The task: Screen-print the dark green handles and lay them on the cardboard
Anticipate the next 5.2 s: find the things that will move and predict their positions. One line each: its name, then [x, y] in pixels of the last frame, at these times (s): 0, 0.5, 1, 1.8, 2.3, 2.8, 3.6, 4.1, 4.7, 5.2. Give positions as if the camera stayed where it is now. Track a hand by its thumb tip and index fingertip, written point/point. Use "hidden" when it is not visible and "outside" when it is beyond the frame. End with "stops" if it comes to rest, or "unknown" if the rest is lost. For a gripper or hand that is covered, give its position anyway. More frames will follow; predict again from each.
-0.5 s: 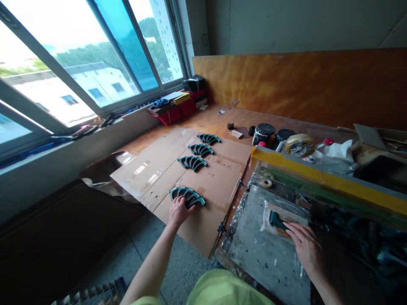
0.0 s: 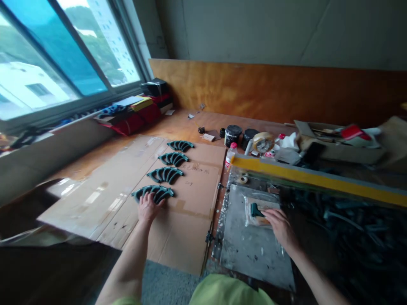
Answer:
screen-printing frame with green mesh: [312, 182] [280, 171] [248, 229] [248, 229] [250, 231] [281, 196] [288, 175] [288, 175] [263, 236] [253, 230]
small wooden squeegee: hidden hidden [277, 191] [281, 225] [281, 216] [281, 177] [281, 177] [281, 177] [281, 177] [277, 216]
dark green handle: [258, 211] [259, 213] hidden hidden hidden [263, 213] [190, 230] [207, 241] stops
dark green handle: hidden hidden hidden hidden hidden hidden [347, 217] [265, 209] hidden hidden
left hand: [164, 199]/[154, 194] [218, 165]/[229, 167] [224, 223]/[217, 208] [223, 223]/[218, 211] [224, 223]/[218, 212] [221, 176]/[230, 177] [196, 232]/[190, 246] [216, 186]/[215, 185] [222, 221]/[219, 213] [221, 227]/[215, 215]
right hand: [269, 217]/[261, 213] [259, 234]/[253, 221] [272, 191]/[271, 178] [275, 222]/[268, 225] [265, 213]/[260, 209] [285, 201]/[284, 198] [343, 219]/[335, 217] [272, 215]/[270, 214] [291, 196]/[286, 187] [269, 211]/[264, 212]

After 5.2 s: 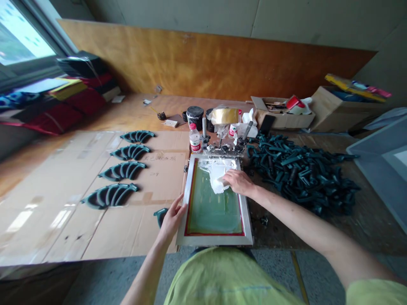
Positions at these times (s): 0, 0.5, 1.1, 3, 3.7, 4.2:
screen-printing frame with green mesh: [215, 199] [215, 199] [224, 155] [221, 185] [216, 199] [216, 201]
small wooden squeegee: [225, 180] [228, 187] [226, 145] [226, 145] [229, 186] [229, 174]
left hand: [186, 205]/[183, 196] [186, 204]/[183, 196] [159, 148]/[175, 152] [168, 171]/[180, 173] [188, 201]/[185, 194] [187, 201]/[183, 192]
right hand: [229, 180]/[225, 182] [228, 186]/[222, 186] [243, 165]/[243, 163] unknown

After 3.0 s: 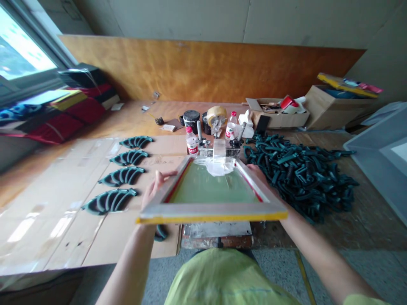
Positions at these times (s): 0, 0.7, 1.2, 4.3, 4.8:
screen-printing frame with green mesh: [213, 185] [214, 200] [213, 200] [219, 175] [218, 189]
small wooden squeegee: [219, 148] [222, 185] [221, 174] [213, 151] [213, 151]
left hand: [162, 174]/[175, 175] [185, 203]/[183, 197] [183, 203]/[180, 195] [156, 169]/[170, 169] [164, 179]/[174, 182]

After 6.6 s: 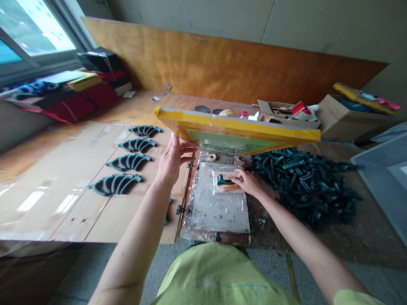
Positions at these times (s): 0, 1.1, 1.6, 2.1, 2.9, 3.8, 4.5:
screen-printing frame with green mesh: [229, 136] [229, 136] [229, 136] [218, 187] [215, 196] [228, 158] [229, 135]
small wooden squeegee: hidden hidden hidden [228, 148] [233, 177] [233, 143] hidden
dark green handle: [225, 180] [133, 229] [134, 227] stops
dark green handle: hidden [268, 188] [223, 181] hidden hidden [228, 180] [182, 209]
left hand: [174, 136]/[188, 139] [142, 227]/[143, 238] [158, 175]/[161, 180] [172, 171]/[184, 174] [187, 197]/[187, 192] [172, 144]/[184, 148] [183, 206]/[187, 210]
right hand: [236, 178]/[236, 171] [267, 191]/[269, 190] [228, 185]/[221, 181] [253, 164]/[251, 156] [232, 178]/[230, 180] [247, 169]/[247, 166] [230, 209]/[226, 205]

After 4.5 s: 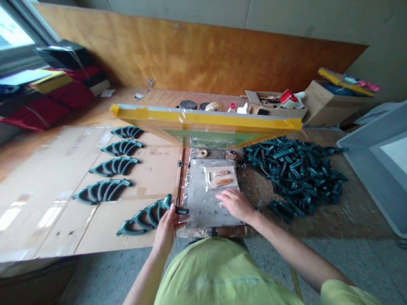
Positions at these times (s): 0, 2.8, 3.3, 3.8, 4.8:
screen-printing frame with green mesh: [209, 129] [209, 129] [209, 129] [209, 129] [211, 178]
dark green handle: [160, 209] [103, 218] [100, 216] [98, 219] [98, 219]
dark green handle: [151, 215] [91, 221] [88, 216] [88, 220] [88, 220]
dark green handle: [141, 222] [75, 226] [74, 219] [77, 223] [77, 223]
dark green handle: [128, 230] [58, 235] [61, 227] [65, 229] [65, 229]
dark green handle: [176, 208] [116, 216] [112, 216] [114, 211] [109, 218]
left hand: [175, 206]/[180, 209] [110, 226]/[97, 227] [107, 222]/[91, 217] [125, 206]/[111, 206] [157, 166]/[171, 169]

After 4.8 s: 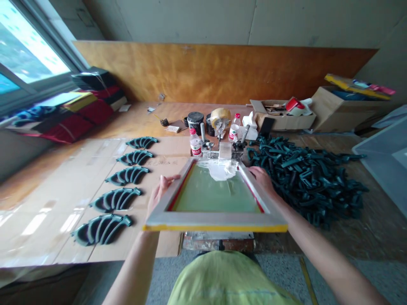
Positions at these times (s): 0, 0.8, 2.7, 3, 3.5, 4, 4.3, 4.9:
screen-printing frame with green mesh: [216, 191] [215, 203] [218, 144] [218, 144] [218, 144] [218, 144] [218, 144] [213, 200]
small wooden squeegee: [225, 152] [230, 183] hidden hidden hidden hidden hidden [223, 155]
dark green handle: hidden hidden [281, 205] [261, 191] [263, 184] [222, 186] [218, 186] hidden
left hand: [165, 178]/[178, 180] [187, 202]/[186, 195] [165, 223]/[159, 232] [194, 201]/[193, 200] [257, 211]/[257, 207] [232, 227]/[233, 233] [189, 199]/[192, 195] [175, 193]/[181, 191]
right hand: [249, 170]/[244, 164] [230, 186]/[227, 190] [281, 205]/[273, 202] [264, 196]/[261, 189] [260, 189]/[262, 187] [225, 190]/[223, 188] [217, 195]/[214, 182] [245, 160]/[245, 152]

